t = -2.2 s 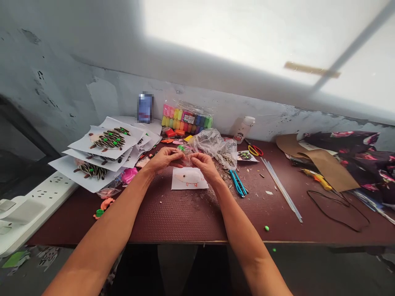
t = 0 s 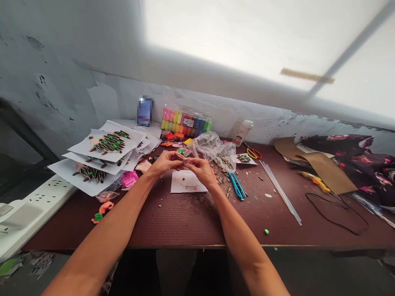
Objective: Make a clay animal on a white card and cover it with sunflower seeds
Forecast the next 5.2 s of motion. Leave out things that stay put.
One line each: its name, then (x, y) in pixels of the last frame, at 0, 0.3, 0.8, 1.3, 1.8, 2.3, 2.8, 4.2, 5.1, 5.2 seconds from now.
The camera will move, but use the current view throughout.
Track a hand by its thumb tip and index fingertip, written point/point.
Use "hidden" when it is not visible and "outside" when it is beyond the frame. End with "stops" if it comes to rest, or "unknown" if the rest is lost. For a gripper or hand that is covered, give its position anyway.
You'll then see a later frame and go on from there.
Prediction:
small clear plastic clay bag: (185, 161) (184, 161) (185, 161) (183, 160) (184, 160) (183, 154) (177, 155) (164, 178) stops
left hand: (188, 162)/(184, 160) (188, 161)/(182, 160) (187, 159)/(184, 159) (187, 162)/(182, 158) (187, 158)/(181, 157) (178, 153)/(174, 152) (173, 153)/(170, 151) (172, 171)/(174, 171) stops
right hand: (183, 164)/(182, 162) (183, 163)/(183, 162) (185, 162)/(184, 162) (185, 162)/(182, 160) (187, 161)/(183, 162) (193, 154)/(190, 155) (188, 158)/(189, 162) (183, 165)/(182, 166) (178, 173)/(174, 174) (176, 174)/(173, 174)

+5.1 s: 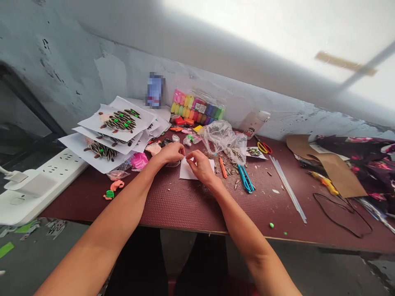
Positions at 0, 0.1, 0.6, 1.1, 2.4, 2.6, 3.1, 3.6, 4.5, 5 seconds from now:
small clear plastic clay bag: (173, 164) (173, 164) (173, 163) (173, 164) (172, 164) (172, 163) (179, 149) (195, 147) (196, 149) (198, 149)
left hand: (180, 157)/(183, 157) (181, 157)/(183, 157) (180, 158)/(183, 157) (180, 158)/(183, 157) (180, 158)/(183, 157) (180, 157)/(183, 157) (182, 134)/(183, 139) (195, 142)/(192, 139) (196, 146)/(192, 144) (196, 150)/(193, 145)
right hand: (187, 160)/(184, 160) (185, 160)/(183, 161) (182, 161)/(180, 161) (184, 162)/(181, 164) (190, 163)/(181, 162) (196, 158)/(188, 154) (196, 149)/(195, 156) (200, 149)/(200, 153) (200, 150)/(195, 149) (200, 149)/(194, 150)

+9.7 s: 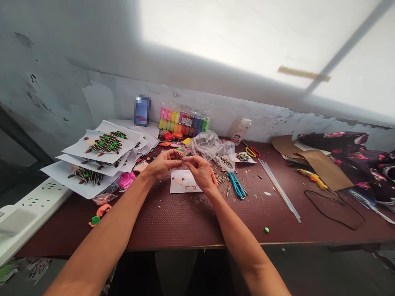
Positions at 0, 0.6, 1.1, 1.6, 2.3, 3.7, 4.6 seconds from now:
small clear plastic clay bag: (183, 161) (183, 161) (182, 155) (165, 165) (170, 170) (167, 171) (170, 173)
left hand: (185, 162)/(182, 156) (187, 162)/(185, 162) (181, 154)/(180, 151) (178, 150)/(177, 158) (184, 152)/(183, 155) (186, 157)/(184, 158) (188, 161)/(186, 162)
right hand: (183, 161)/(181, 159) (185, 163)/(182, 163) (189, 156)/(187, 157) (188, 157)/(188, 158) (183, 163)/(178, 154) (213, 153)/(213, 151) (184, 161)/(187, 157)

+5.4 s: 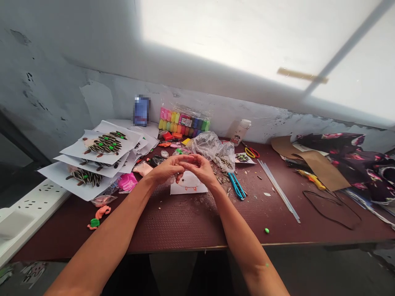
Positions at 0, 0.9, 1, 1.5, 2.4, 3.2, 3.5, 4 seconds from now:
small clear plastic clay bag: (172, 177) (169, 176) (170, 177) (169, 177) (170, 176) (171, 178) (170, 177) (166, 160)
left hand: (185, 171)/(196, 159) (190, 165)/(190, 160) (192, 167)/(191, 165) (191, 165)/(188, 165) (191, 166)/(187, 167) (191, 172)/(187, 171) (189, 173)/(188, 170) (172, 164)/(173, 162)
right hand: (183, 163)/(185, 157) (189, 159)/(190, 159) (188, 159)/(189, 159) (186, 160)/(187, 161) (185, 160)/(184, 159) (189, 166)/(189, 166) (189, 170)/(189, 172) (188, 187)/(186, 188)

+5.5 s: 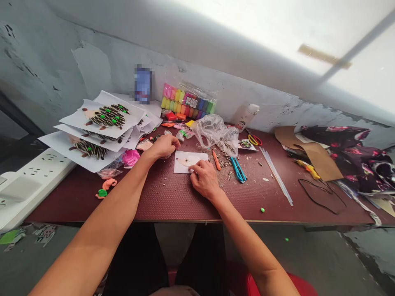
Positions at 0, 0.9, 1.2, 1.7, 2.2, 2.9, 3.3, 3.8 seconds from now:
left hand: (171, 149)/(179, 148) (175, 153)/(179, 153) (179, 169)/(180, 168) stops
right hand: (193, 172)/(188, 169) (193, 171)/(187, 169) (192, 171)/(187, 169) (190, 171)/(187, 170) (190, 168)/(190, 168) (202, 167)/(197, 169) (200, 171)/(195, 171) (202, 175)/(196, 169)

